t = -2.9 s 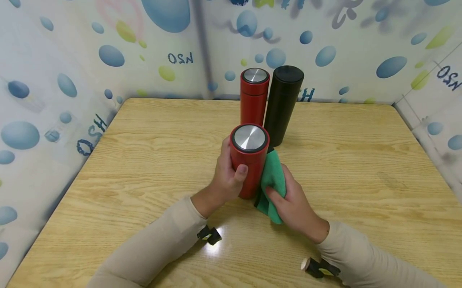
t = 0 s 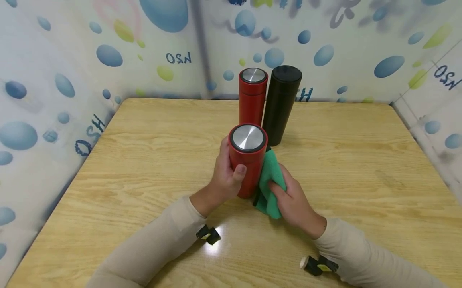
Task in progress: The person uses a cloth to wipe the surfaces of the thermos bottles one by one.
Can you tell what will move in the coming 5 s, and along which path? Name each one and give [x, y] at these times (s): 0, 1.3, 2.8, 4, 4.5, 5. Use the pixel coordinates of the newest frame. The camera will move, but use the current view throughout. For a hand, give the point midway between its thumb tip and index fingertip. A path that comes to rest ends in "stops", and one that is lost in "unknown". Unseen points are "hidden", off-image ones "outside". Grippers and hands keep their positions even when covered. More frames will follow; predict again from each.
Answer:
red thermos bottle with silver top: [248, 160] [247, 160] [236, 159] [227, 156] [219, 156] [219, 156]
green cloth with black edging: [270, 184] [270, 184] [288, 170] [265, 188] [258, 203] [259, 200]
left hand: [241, 146] [247, 147] [259, 151] [227, 150] [214, 153] [215, 151]
right hand: [264, 171] [266, 169] [287, 160] [268, 167] [258, 179] [262, 174]

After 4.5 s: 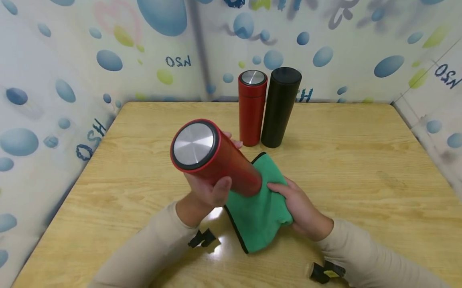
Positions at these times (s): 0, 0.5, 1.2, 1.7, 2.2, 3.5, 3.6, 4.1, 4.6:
red thermos bottle with silver top: [218, 160] [219, 160] [232, 154] [239, 156] [245, 157] stops
green cloth with black edging: [258, 205] [260, 202] [269, 189] stops
left hand: [214, 157] [215, 154] [228, 137] [229, 137] [237, 137] [234, 138] [234, 138] [235, 138] [232, 135]
right hand: [259, 181] [263, 176] [267, 174] [268, 177] [267, 177] stops

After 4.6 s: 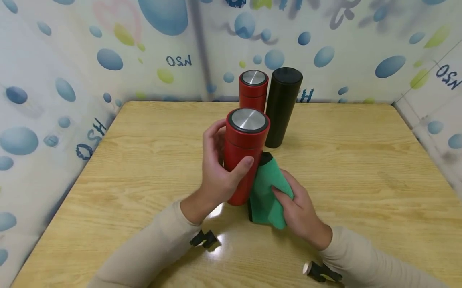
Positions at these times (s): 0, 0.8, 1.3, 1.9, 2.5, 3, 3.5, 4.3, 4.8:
red thermos bottle with silver top: [243, 155] [240, 154] [240, 155] [242, 155] [244, 156] [246, 158] [247, 161] [250, 165] [250, 165]

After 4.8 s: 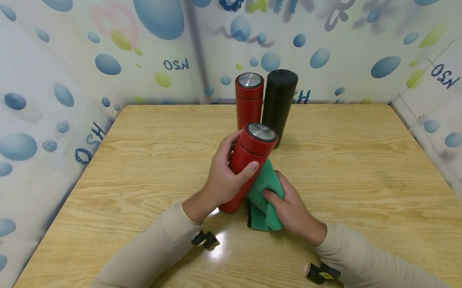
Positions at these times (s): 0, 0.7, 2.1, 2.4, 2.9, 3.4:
red thermos bottle with silver top: [246, 166] [244, 164] [226, 135] [224, 126] [223, 114] [223, 112]
green cloth with black edging: [264, 197] [264, 196] [251, 208] [246, 211] [249, 201] [252, 203]
left hand: [248, 144] [242, 143] [220, 121] [218, 112] [217, 99] [216, 98]

